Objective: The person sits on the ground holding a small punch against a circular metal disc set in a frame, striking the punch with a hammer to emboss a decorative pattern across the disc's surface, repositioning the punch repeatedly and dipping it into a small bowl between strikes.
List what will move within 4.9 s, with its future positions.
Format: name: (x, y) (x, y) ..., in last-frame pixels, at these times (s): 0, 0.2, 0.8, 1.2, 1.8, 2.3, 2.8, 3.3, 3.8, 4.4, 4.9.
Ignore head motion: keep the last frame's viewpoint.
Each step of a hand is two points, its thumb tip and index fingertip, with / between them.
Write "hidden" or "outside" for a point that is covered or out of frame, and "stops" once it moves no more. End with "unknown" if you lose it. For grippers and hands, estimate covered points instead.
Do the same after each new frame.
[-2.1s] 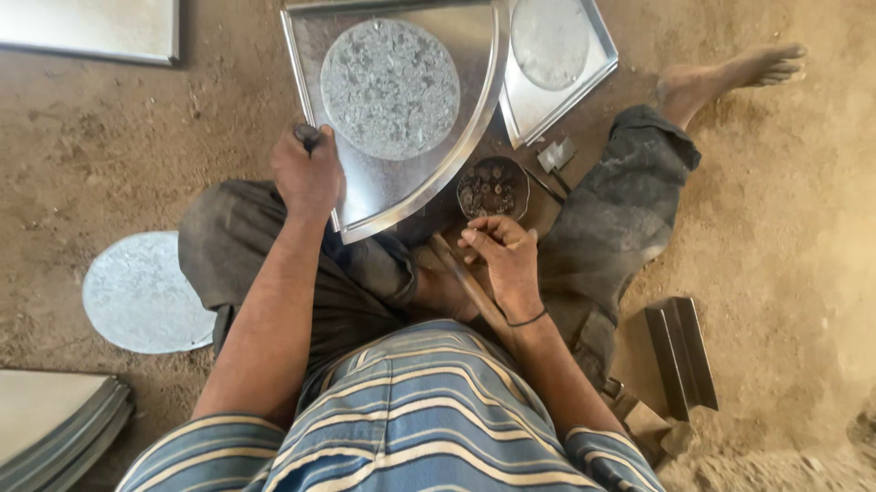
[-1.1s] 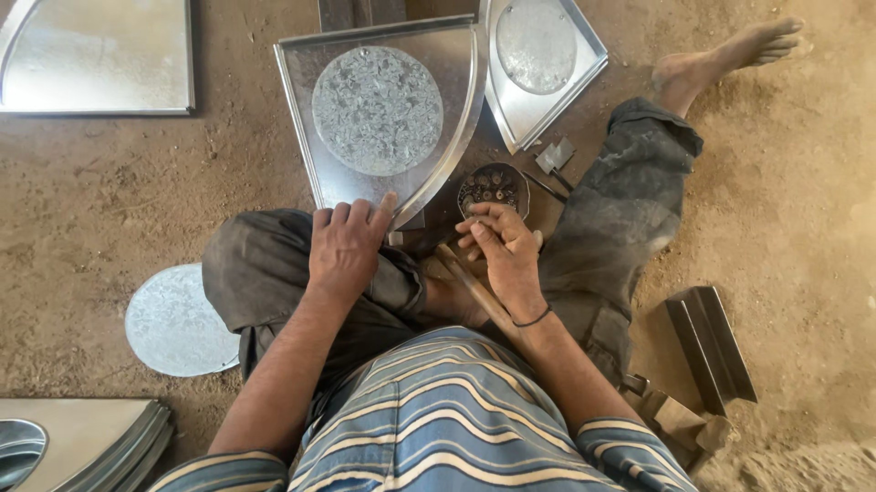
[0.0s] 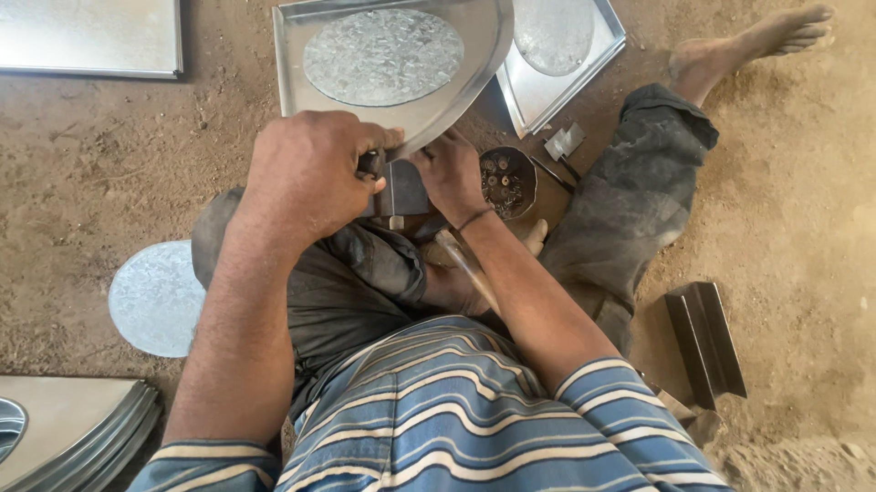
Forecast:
quarter-circle metal frame with speckled disc: (385, 63) (383, 78) (383, 92) (379, 89) (393, 103) (387, 99) (377, 92) stops
wooden-handled hammer: (465, 265) (465, 265) (465, 265) (465, 265) (488, 235) (450, 183) (495, 220) (720, 324) (684, 154) (517, 225) (817, 246)
small dark metal punch: (370, 164) (378, 203) hidden hidden (409, 92) (407, 96) (350, 57) (400, 120) (387, 107) (356, 104) (353, 104)
left hand: (384, 181)/(395, 140) (378, 199)/(402, 172) (373, 224)/(400, 193) (376, 220)/(397, 188) (394, 101)/(410, 76) (392, 91)/(409, 68) (388, 52)/(389, 71) (415, 139)/(413, 118) (405, 127)/(407, 112) (377, 107)/(362, 101) (365, 126)/(344, 106)
right hand: (411, 148)/(415, 138) (449, 159)/(434, 158) (428, 176)/(427, 187) (434, 195)/(444, 208) (503, 284)/(495, 285) (457, 222)/(454, 229) (501, 258)/(494, 267) outside/(854, 312) (667, 234)/(602, 234) (515, 265)/(516, 283) (771, 257)/(689, 253)

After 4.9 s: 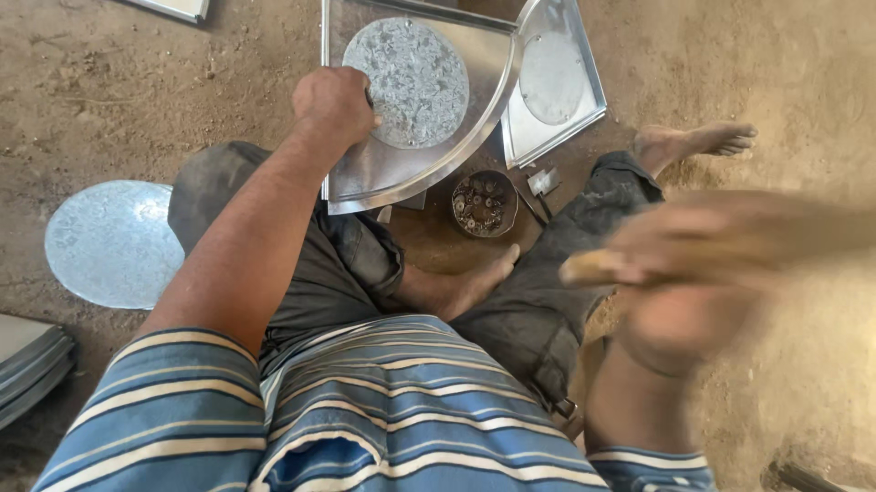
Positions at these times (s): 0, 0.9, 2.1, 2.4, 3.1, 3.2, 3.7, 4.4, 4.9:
wooden-handled hammer: (766, 249) (626, 178) (462, 199) (707, 260) (483, 145) (552, 97) (580, 206) (493, 169) (471, 160)
right hand: (725, 267)/(664, 259) (536, 221)/(529, 211) (470, 220)/(470, 241) (604, 234)/(562, 228) (495, 197)/(494, 210) (535, 186)/(523, 206) (509, 257)/(498, 238) (502, 202)/(481, 235) (471, 219)/(475, 226)

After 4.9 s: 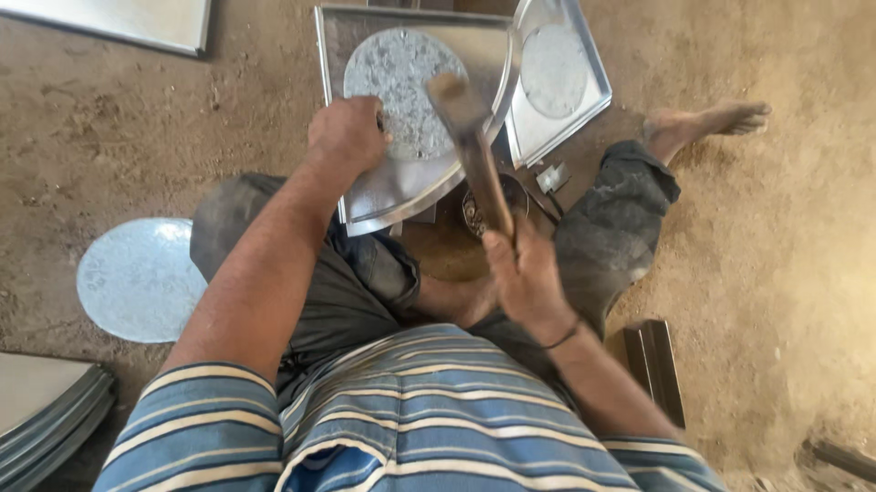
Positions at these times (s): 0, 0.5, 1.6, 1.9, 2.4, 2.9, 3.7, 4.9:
wooden-handled hammer: (483, 175) (519, 253) (825, 253) (594, 239) (678, 238) (489, 201) (616, 217) (453, 293)
small dark metal punch: (381, 120) (367, 97) (401, 103) (422, 149) (378, 83) (379, 86) (392, 99) (402, 125)
left hand: (390, 136)/(378, 120) (389, 95)/(387, 94) (421, 121)/(419, 107) (428, 157)/(426, 136) (393, 86)/(392, 78) (395, 86)/(397, 84) (407, 129)/(382, 98) (419, 158)/(394, 119)
right hand: (487, 232)/(491, 237) (488, 290)/(497, 297) (790, 296)/(698, 268) (544, 259)/(528, 252) (565, 260)/(542, 247) (482, 225)/(483, 250) (564, 275)/(541, 275) (469, 301)/(472, 297)

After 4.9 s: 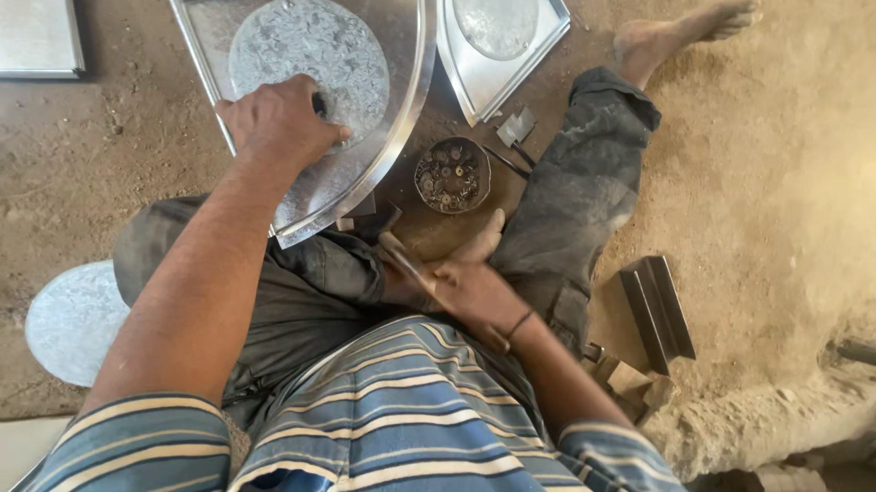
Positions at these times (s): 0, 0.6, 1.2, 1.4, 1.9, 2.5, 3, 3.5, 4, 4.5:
quarter-circle metal frame with speckled disc: (312, 79) (311, 87) (310, 90) (323, 97) (325, 91) (291, 74) (286, 54) (313, 101) stops
wooden-handled hammer: (422, 273) (430, 270) (430, 270) (430, 270) (430, 270) (430, 270) (430, 270) (430, 270) (408, 254) (432, 234)
small dark metal punch: (319, 104) (315, 106) (313, 146) (306, 151) (296, 177) (301, 163) (290, 118) (324, 185) (323, 184) hidden
left hand: (347, 137)/(310, 97) (353, 132)/(308, 103) (338, 145)/(311, 142) (330, 146)/(318, 146) (300, 190)/(290, 167) (314, 160)/(291, 162) (314, 117)/(277, 121) (328, 182)/(307, 185) (319, 185)/(313, 161) (310, 183)/(320, 168)
right hand: (438, 279)/(443, 273) (447, 188)/(446, 185) (442, 185)/(441, 182) (438, 181)/(440, 180) (478, 186)/(483, 181) (372, 202)/(370, 196) (361, 162)/(367, 143) (386, 160)/(385, 172) (403, 264)/(420, 237) (446, 290)/(441, 290)

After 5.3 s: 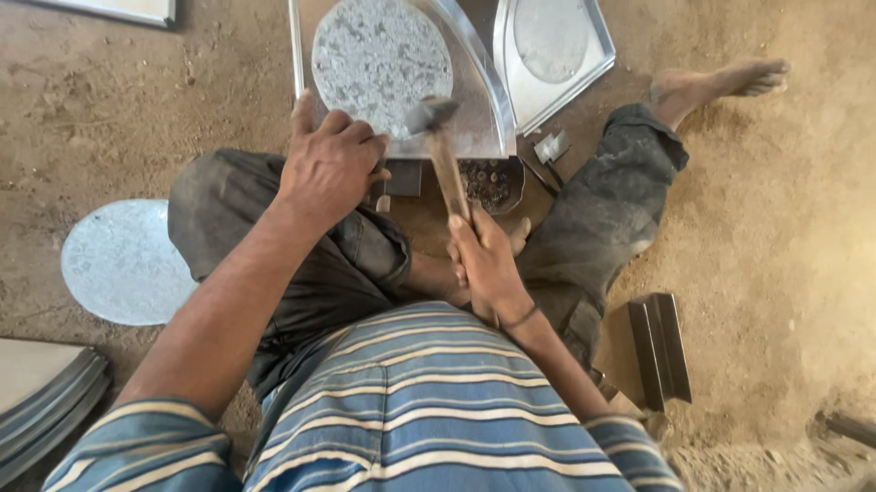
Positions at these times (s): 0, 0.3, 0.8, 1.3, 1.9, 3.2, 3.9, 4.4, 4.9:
quarter-circle metal frame with speckled disc: (385, 68) (384, 67) (384, 67) (384, 67) (384, 67) (400, 8) (395, 68) (391, 63) (389, 62)
wooden-handled hammer: (450, 184) (469, 200) (639, 238) (787, 307) (474, 218) (413, 135) (455, 192) (427, 194) (424, 189)
small dark metal punch: hidden (369, 96) (401, 123) (393, 115) (341, 88) (314, 41) hidden hidden hidden
left hand: (382, 168)/(378, 144) (392, 117)/(389, 105) (407, 138)/(404, 122) (401, 131)/(403, 110) (352, 83)/(333, 74) (366, 45)/(324, 43) (368, 109)/(335, 96) (366, 105)/(317, 99) (367, 105)/(318, 97)
right hand: (455, 221)/(458, 233) (474, 244)/(469, 251) (543, 253)/(534, 250) (819, 339)/(734, 304) (476, 252)/(476, 273) (438, 112)/(445, 119) (463, 214)/(463, 224) (442, 205)/(443, 221) (467, 211)/(466, 225)

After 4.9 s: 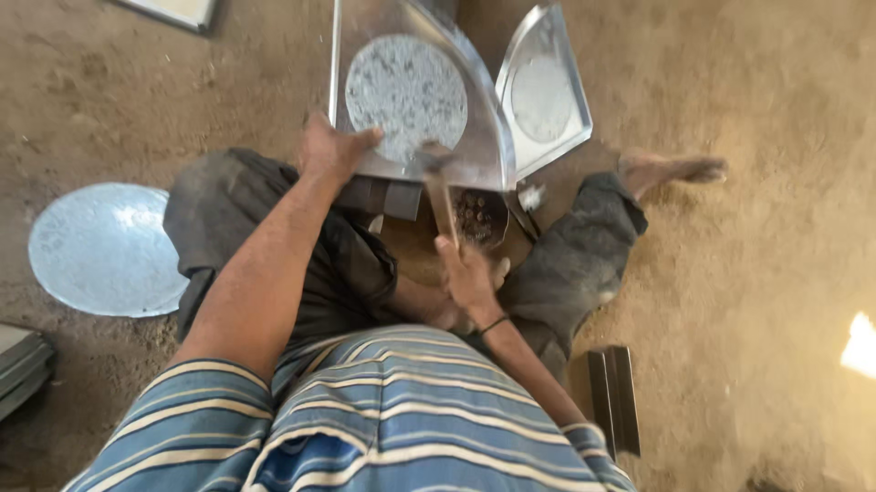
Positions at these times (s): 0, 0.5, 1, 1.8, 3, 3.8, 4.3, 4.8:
wooden-handled hammer: (443, 212) (512, 214) (595, 160) (471, 211) (650, 141) (525, 188) (555, 190) (447, 211)
small dark metal punch: hidden (311, 82) (354, 104) (363, 110) (358, 111) stops
left hand: (379, 135)/(332, 121) (358, 106)/(318, 90) (383, 130)/(349, 104) (384, 129)/(356, 106) (382, 130)/(350, 109) (380, 131)/(347, 104) stops
right hand: (462, 243)/(458, 256) (499, 256)/(487, 259) (551, 246)/(530, 237) (480, 223)/(482, 242) (556, 222)/(533, 228) (499, 246)/(476, 260) (506, 217)/(487, 234) (456, 233)/(472, 247)

